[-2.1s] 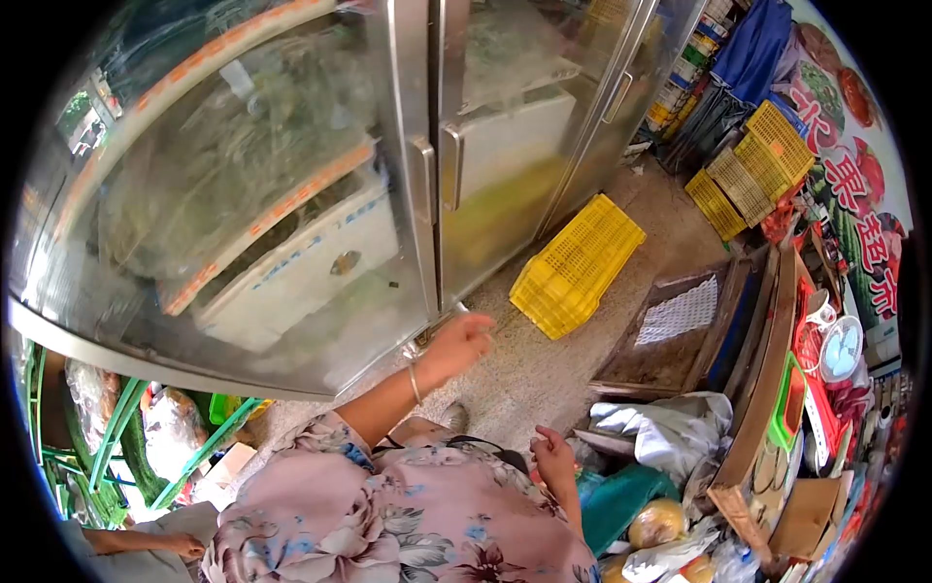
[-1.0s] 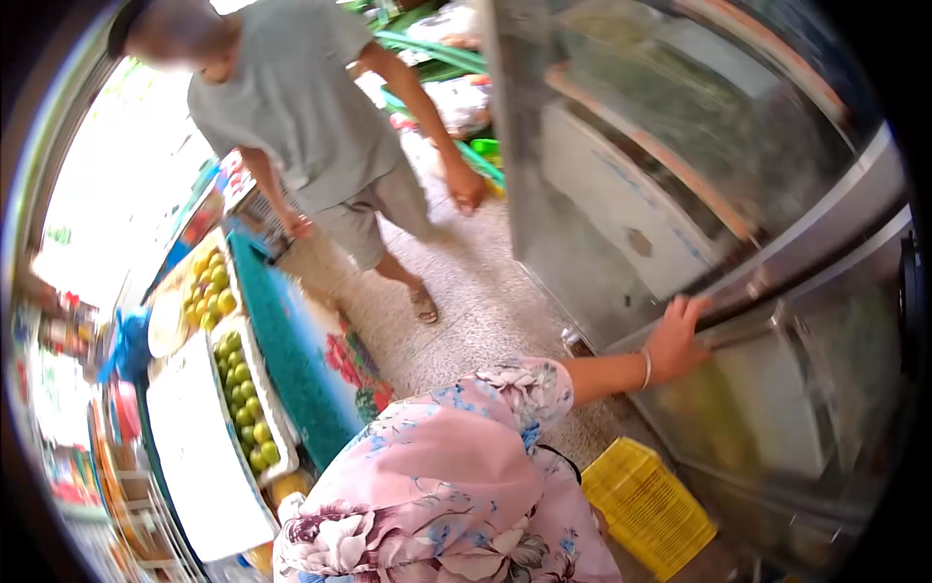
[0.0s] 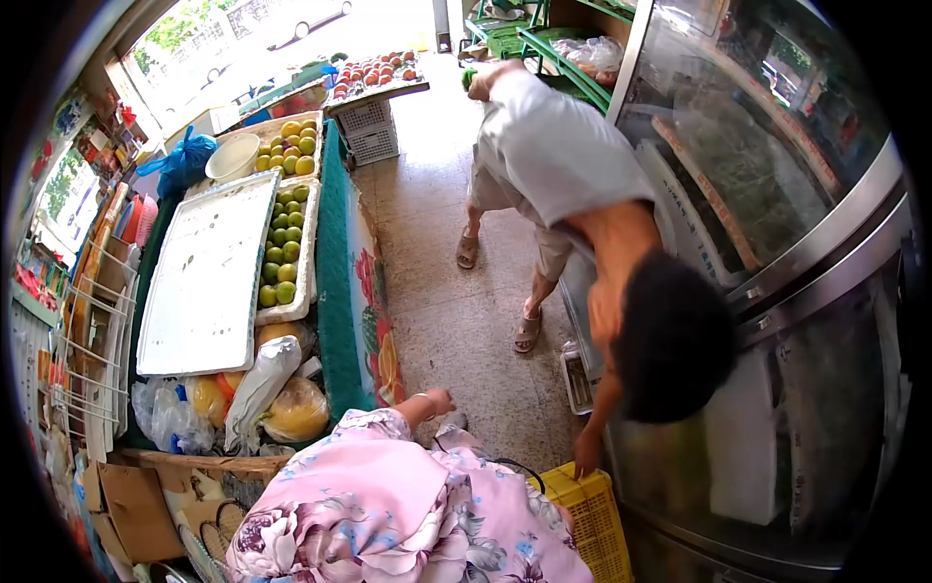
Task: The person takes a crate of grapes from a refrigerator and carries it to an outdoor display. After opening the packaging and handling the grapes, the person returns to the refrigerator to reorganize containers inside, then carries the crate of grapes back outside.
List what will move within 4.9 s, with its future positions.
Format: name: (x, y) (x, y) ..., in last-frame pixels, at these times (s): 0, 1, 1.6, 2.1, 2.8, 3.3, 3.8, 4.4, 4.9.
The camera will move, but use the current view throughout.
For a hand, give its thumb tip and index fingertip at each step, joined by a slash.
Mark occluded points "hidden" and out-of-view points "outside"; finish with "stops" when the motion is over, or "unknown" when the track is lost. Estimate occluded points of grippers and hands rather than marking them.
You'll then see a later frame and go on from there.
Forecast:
steel-framed glass refrigerator door: (735, 168) (735, 168) (735, 168) (735, 168) (704, 201) (684, 193) (544, 140) (497, 115) (547, 82)
steel-framed glass refrigerator door: (779, 430) (779, 430) (779, 430) (779, 430) (779, 430) (779, 430) (779, 430) (757, 411) (744, 405)
left hand: (453, 409)/(448, 404) (448, 417)/(445, 410) (441, 419)/(436, 416) (472, 420)/(469, 422) (754, 336)/(743, 298) (724, 338)/(703, 313) (522, 244)/(521, 235) (406, 176)/(414, 188) (427, 184)/(437, 175)
right hand: (537, 510)/(543, 504) (531, 481)/(536, 473) (525, 489)/(533, 480) (534, 510)/(539, 502) (527, 500)/(533, 497) (519, 494)/(523, 494) (723, 361)/(733, 359) (733, 330)/(741, 327) (709, 374)/(705, 376)

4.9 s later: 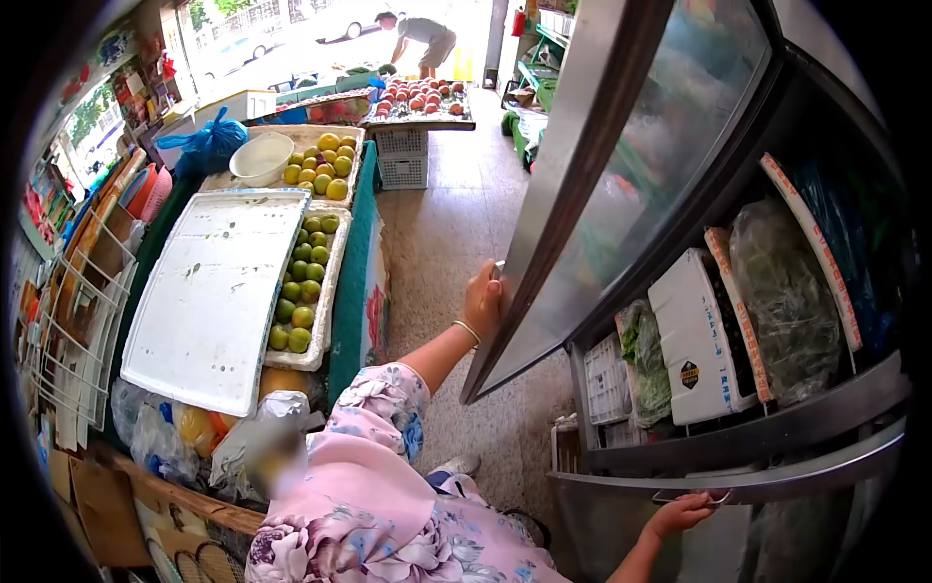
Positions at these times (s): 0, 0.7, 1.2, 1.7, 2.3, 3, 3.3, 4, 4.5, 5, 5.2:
steel-framed glass refrigerator door: (626, 182) (635, 232) (611, 167) (590, 121) (589, 115) (572, 279) stops
steel-framed glass refrigerator door: (728, 517) (722, 529) (642, 496) (561, 455) hidden hidden outside stops
white plastic crate of grapes: (607, 379) (607, 379) (607, 379) (607, 379) (607, 379) (607, 379) (607, 379) (607, 379) (603, 376) (600, 374) (589, 372)
white plastic liner bag: hidden hidden hidden hidden hidden hidden hidden hidden hidden (620, 359) (600, 356)
left hand: (496, 285)/(500, 266) (543, 337)/(535, 310) unknown

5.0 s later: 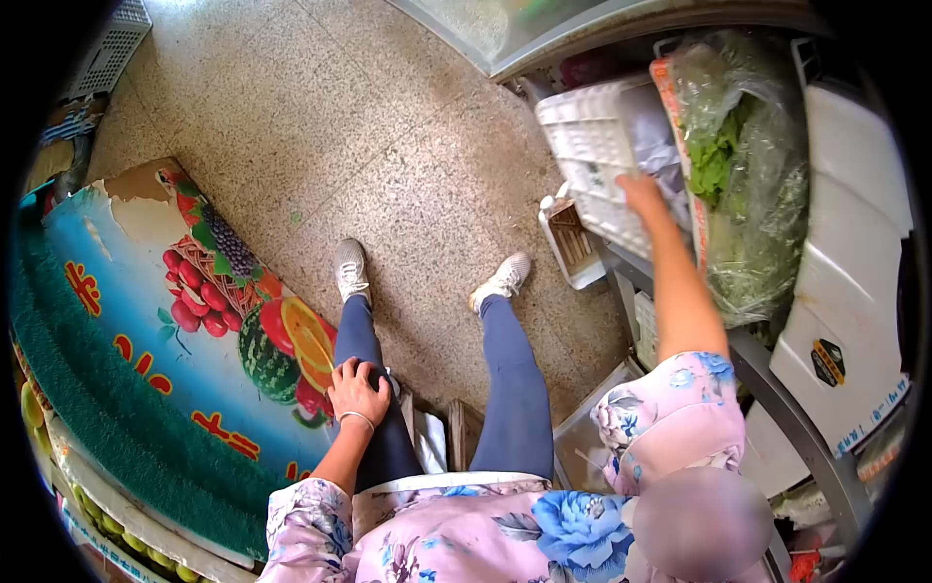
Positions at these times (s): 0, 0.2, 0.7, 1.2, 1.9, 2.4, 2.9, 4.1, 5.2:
white plastic crate of grapes: (612, 160) (597, 176) (550, 189) (534, 200) (508, 214) (512, 212) (287, 429) hidden hidden
white plastic liner bag: (655, 146) (624, 164) (560, 186) (541, 195) (522, 212) (541, 219) (206, 567) hidden hidden
printed paper packing sheet: hidden hidden (582, 251) (570, 260) (551, 269) (529, 292) outside hidden hidden
left hand: (381, 381)/(370, 370) (381, 379)/(368, 366) (453, 254)/(452, 253) (440, 241)/(442, 245) (398, 252)/(405, 253) (366, 250)/(379, 249) (99, 491)/(106, 470) unknown
right hand: (617, 178)/(622, 177) (564, 209)/(571, 209) (445, 263)/(455, 260) (439, 269)/(441, 272) (620, 163)/(636, 167) (614, 174)/(623, 179) (734, 325)/(694, 298) unknown

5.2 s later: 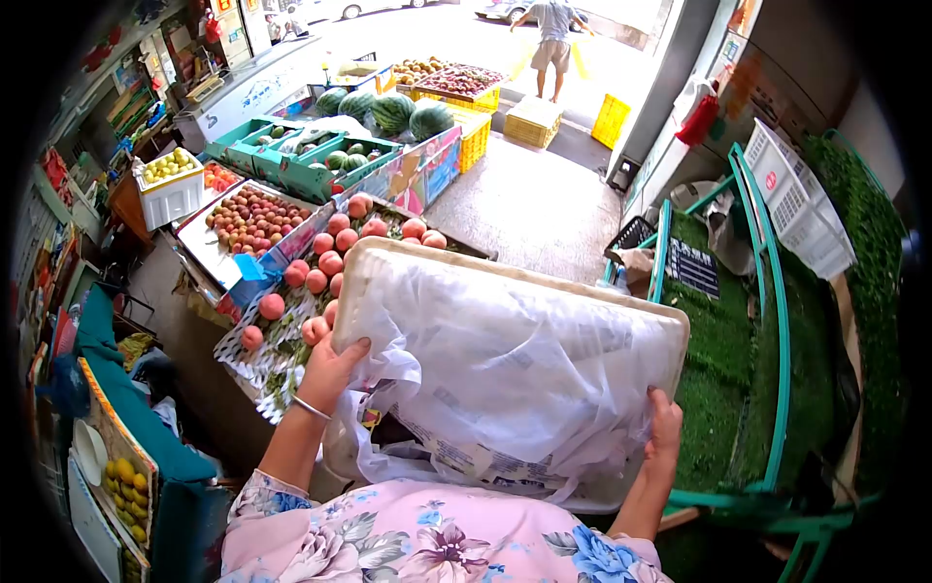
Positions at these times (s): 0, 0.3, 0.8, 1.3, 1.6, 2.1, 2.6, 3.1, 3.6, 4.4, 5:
white plastic crate of grapes: (502, 379) (543, 296) (579, 211) (560, 144) (556, 120) (549, 95) (517, 80) (473, 68) (445, 67) (404, 93) (404, 94)
white plastic liner bag: (502, 379) (548, 267) (591, 168) (563, 108) (555, 89) (548, 70) (516, 60) (469, 44) (438, 42) (398, 70) (397, 72)
printed paper packing sheet: (473, 455) (528, 342) (588, 204) (567, 130) (562, 106) (559, 82) (530, 69) (486, 49) (455, 42) (410, 70) (410, 72)
left hand: (368, 338)/(370, 329) (445, 229)/(444, 226) (517, 147)/(511, 150) (511, 95)/(505, 100) (514, 74)/(507, 80) (512, 63)/(507, 67) (487, 55)/(482, 62) (442, 47)/(439, 52) (418, 50)/(418, 53) (375, 80)/(374, 86) (375, 82)/(370, 87)
right hand: (655, 388)/(645, 383) (675, 305)/(667, 309) (671, 183)/(665, 190) (626, 114)/(623, 120) (614, 95)/(612, 101) (591, 67)/(590, 72) (555, 50)/(554, 55) (500, 34)/(501, 38) (453, 31)/(455, 35) (411, 59)/(416, 62) (410, 62)/(415, 65)

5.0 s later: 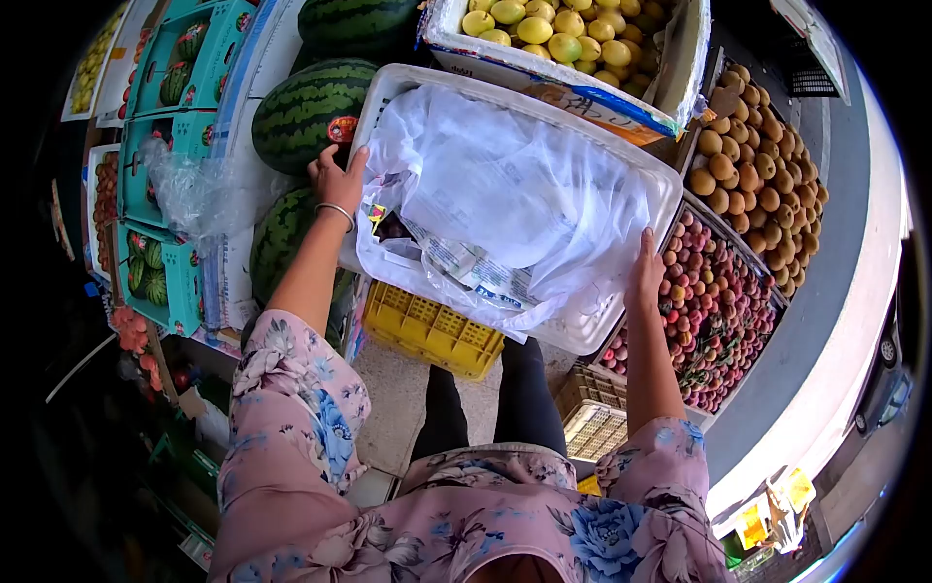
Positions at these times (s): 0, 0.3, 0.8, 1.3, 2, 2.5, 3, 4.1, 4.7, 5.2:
white plastic crate of grapes: (510, 207) (509, 229) stops
white plastic liner bag: (507, 201) (492, 198) (503, 203) (578, 211) (606, 274) hidden hidden (532, 179) (595, 189) (609, 188)
printed paper packing sheet: (478, 270) (464, 267) (481, 267) (545, 210) (612, 173) hidden hidden (553, 237) hidden hidden
left hand: (365, 154)/(337, 151) (424, 254)/(409, 250) (450, 241)/(429, 245) (456, 142)/(479, 142) (481, 94)/(501, 80) unknown
right hand: (646, 232)/(636, 252) (517, 294)/(521, 291) (496, 308)/(497, 305) (526, 277)/(539, 253) (530, 271)/(532, 236) unknown

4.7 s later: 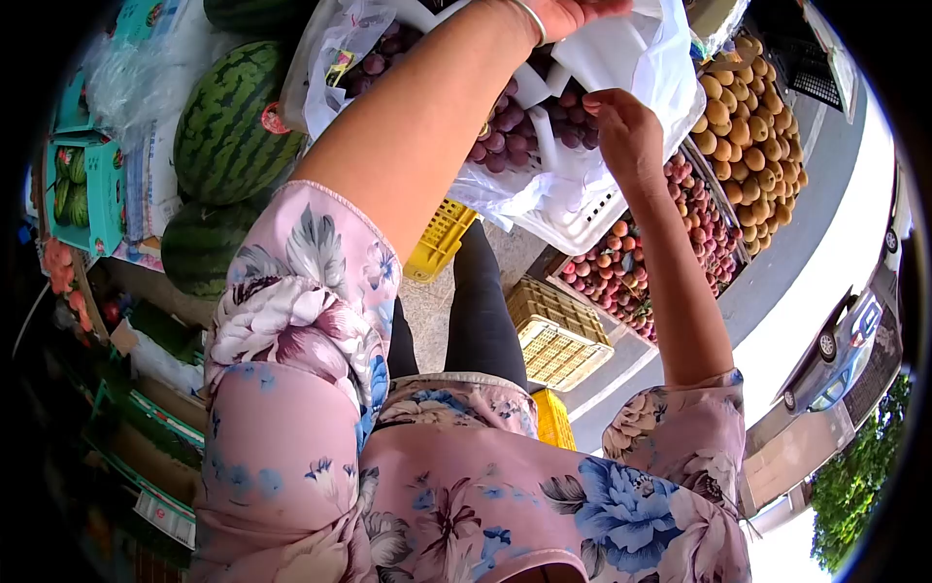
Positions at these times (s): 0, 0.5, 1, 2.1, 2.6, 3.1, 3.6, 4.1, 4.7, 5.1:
white plastic liner bag: (641, 66) (654, 70) (664, 74) hidden (649, 10) (654, 22) (595, 12) (587, 11) outside (703, 92)
printed paper packing sheet: hidden hidden hidden hidden outside outside outside outside outside (485, 53)
bunch of red grapes: (575, 120) (575, 120) (575, 120) (575, 120) (579, 95) (575, 95) (562, 97) (565, 94) (590, 149) (607, 352)
white foam divider sheet: hidden hidden (640, 37) (640, 37) (640, 37) (640, 37) (640, 37) (640, 37) (760, 101) (618, 115)

